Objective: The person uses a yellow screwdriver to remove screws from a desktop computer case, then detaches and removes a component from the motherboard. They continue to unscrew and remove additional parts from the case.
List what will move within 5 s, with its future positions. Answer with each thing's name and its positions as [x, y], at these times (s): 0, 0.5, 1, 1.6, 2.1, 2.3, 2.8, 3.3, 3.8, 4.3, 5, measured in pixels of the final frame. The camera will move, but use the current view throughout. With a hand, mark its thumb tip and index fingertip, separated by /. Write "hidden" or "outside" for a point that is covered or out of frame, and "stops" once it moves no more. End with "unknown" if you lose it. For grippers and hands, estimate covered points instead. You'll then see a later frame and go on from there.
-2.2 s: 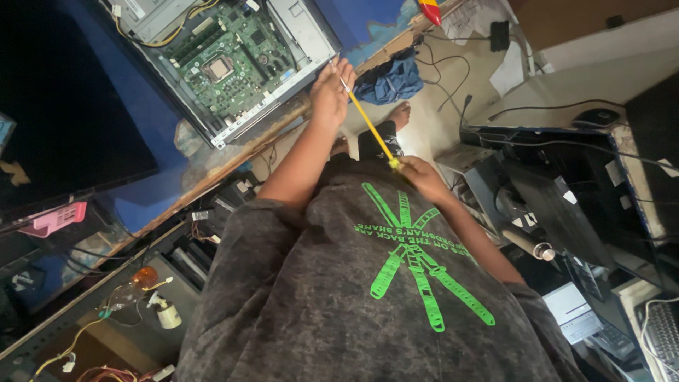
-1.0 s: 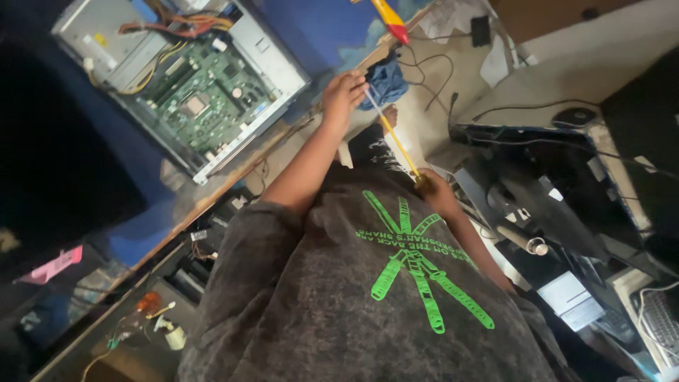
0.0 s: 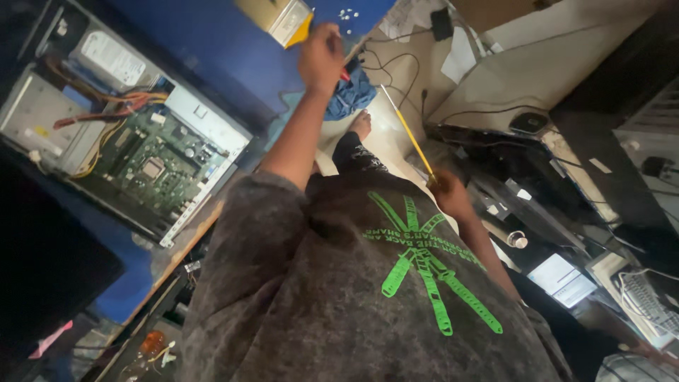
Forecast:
yellow screwdriver: [411, 137] [351, 162] [315, 178] [304, 180] stops
left hand: [337, 30]/[338, 24] [327, 139]/[332, 133] [286, 150]/[281, 138] [277, 151]/[277, 143] [275, 153]/[276, 144] [275, 152]/[276, 141] [272, 151]/[274, 137] [275, 153]/[277, 152] [272, 155]/[274, 149] [274, 152]/[277, 147] [281, 156]/[280, 146]
right hand: [427, 183]/[429, 176] [382, 198]/[378, 190] [339, 207]/[336, 199] [330, 210]/[326, 203] [330, 211]/[326, 201] [331, 212]/[326, 200] [339, 210]/[332, 214] [339, 199]/[328, 208] [322, 206]/[324, 215] [328, 209]/[324, 216] [330, 210]/[331, 217]

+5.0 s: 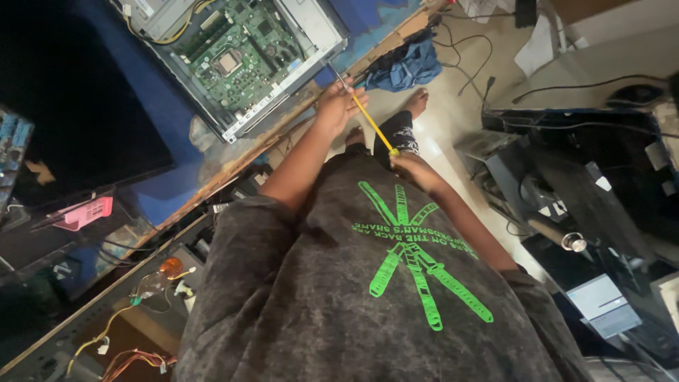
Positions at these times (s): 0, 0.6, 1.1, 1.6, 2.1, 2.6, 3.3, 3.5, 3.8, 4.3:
yellow screwdriver: [370, 120] [374, 121] [376, 122] [377, 122] [379, 116] [414, 119] [494, 112] [498, 114] [480, 102] [413, 117]
left hand: [356, 83]/[355, 74] [359, 82]/[361, 81] [365, 86]/[365, 86] [344, 73]/[342, 63] [335, 58]/[339, 59] [374, 60]/[375, 60] outside outside [444, 9]/[445, 14] [403, 93]/[403, 88]
right hand: [391, 154]/[389, 164] [392, 156]/[390, 158] [393, 163]/[390, 157] [404, 164]/[396, 154] [405, 156]/[409, 140] [443, 157]/[439, 148] [495, 157]/[499, 147] [499, 161]/[502, 152] [489, 153]/[489, 143] [439, 162]/[435, 145]

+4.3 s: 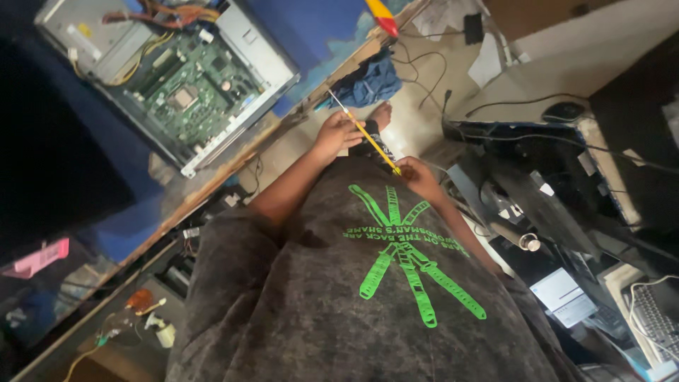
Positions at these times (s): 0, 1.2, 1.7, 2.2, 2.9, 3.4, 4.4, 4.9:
yellow screwdriver: [368, 138] [342, 133] [343, 132] stops
left hand: [356, 117]/[356, 112] [326, 102]/[326, 94] [326, 103]/[325, 95] [327, 98]/[326, 92] [329, 99]/[328, 95] [331, 100]/[328, 96] [327, 106]/[326, 92] [331, 102]/[331, 90]
right hand: [396, 178]/[391, 163] [364, 173]/[362, 162] [366, 170]/[362, 161] [377, 151]/[363, 169] [367, 160]/[368, 159] [362, 168]/[373, 173] [372, 169]/[367, 170] [375, 168]/[365, 171]

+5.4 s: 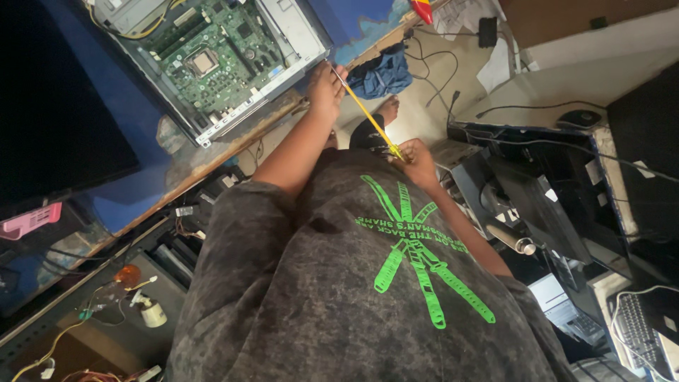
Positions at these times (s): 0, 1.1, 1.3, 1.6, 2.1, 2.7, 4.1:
yellow screwdriver: [369, 117] [401, 119] [425, 123] [455, 123] [490, 81] [310, 26] [190, 95]
open desktop computer case: [204, 38] [204, 38] [204, 38] [204, 38] [204, 38] [204, 38] [222, 0]
grey power supply with wires: [294, 25] [294, 25] [294, 25] [294, 25] [294, 25] [294, 25] outside
left hand: [327, 55]/[330, 51] [331, 60]/[337, 60] [365, 58]/[365, 57] outside outside [330, 42]/[342, 32] [215, 115]/[209, 127]
right hand: [387, 159]/[398, 147] [440, 152]/[443, 141] [464, 158]/[467, 147] [494, 164]/[497, 153] [526, 132]/[531, 120] [391, 63]/[384, 56] outside

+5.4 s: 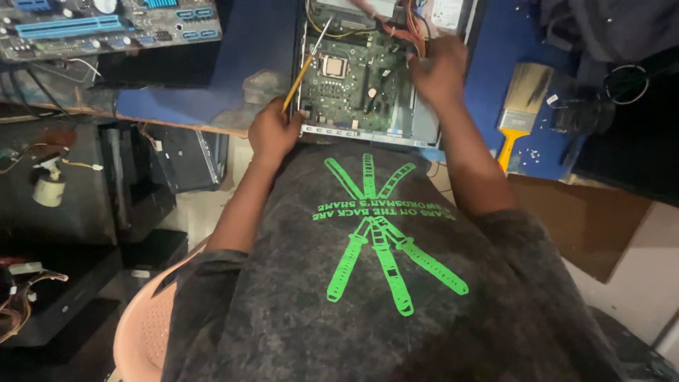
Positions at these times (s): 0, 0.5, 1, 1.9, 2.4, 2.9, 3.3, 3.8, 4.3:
yellow screwdriver: [296, 85] [296, 78] [294, 77] [259, 86] [269, 171] [281, 194] [287, 194] [271, 163] [265, 88]
grey power supply with wires: [429, 93] [427, 91] [429, 95] hidden hidden outside outside outside outside
left hand: [303, 114]/[290, 108] [305, 110]/[291, 106] [303, 110]/[289, 105] [290, 101]/[271, 99] [277, 159]/[273, 164] [287, 179]/[285, 186] [293, 180]/[288, 184] [282, 158]/[284, 163] [281, 104]/[271, 100]
right hand: [412, 55]/[425, 51] [411, 79]/[436, 39] [440, 55]/[477, 12] unknown

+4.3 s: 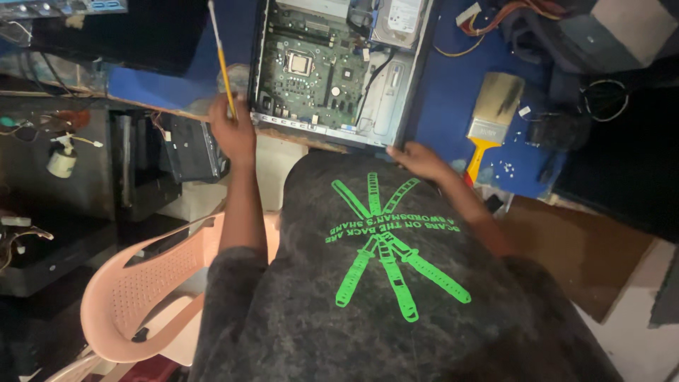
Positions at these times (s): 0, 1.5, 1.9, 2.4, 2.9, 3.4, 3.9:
yellow screwdriver: [226, 80] [316, 150] [301, 117] [335, 166] [296, 107] [307, 113] [312, 117]
open desktop computer case: [342, 51] [357, 77] [355, 82] [357, 97] [378, 103] [388, 111] [391, 112]
black data cable: [371, 80] [371, 80] [371, 80] [371, 80] [371, 80] [418, 71] [433, 65]
left hand: [241, 96]/[233, 92] [318, 156]/[311, 147] [298, 132]/[301, 116] [334, 174]/[332, 165] [308, 133]/[298, 126] [312, 138]/[300, 137] [315, 139]/[306, 137]
right hand: [390, 145]/[397, 156] [457, 96]/[479, 97] [372, 153]/[382, 147] [418, 155]/[429, 146] [408, 117]/[413, 103] [433, 66]/[431, 73] [409, 88]/[411, 90]

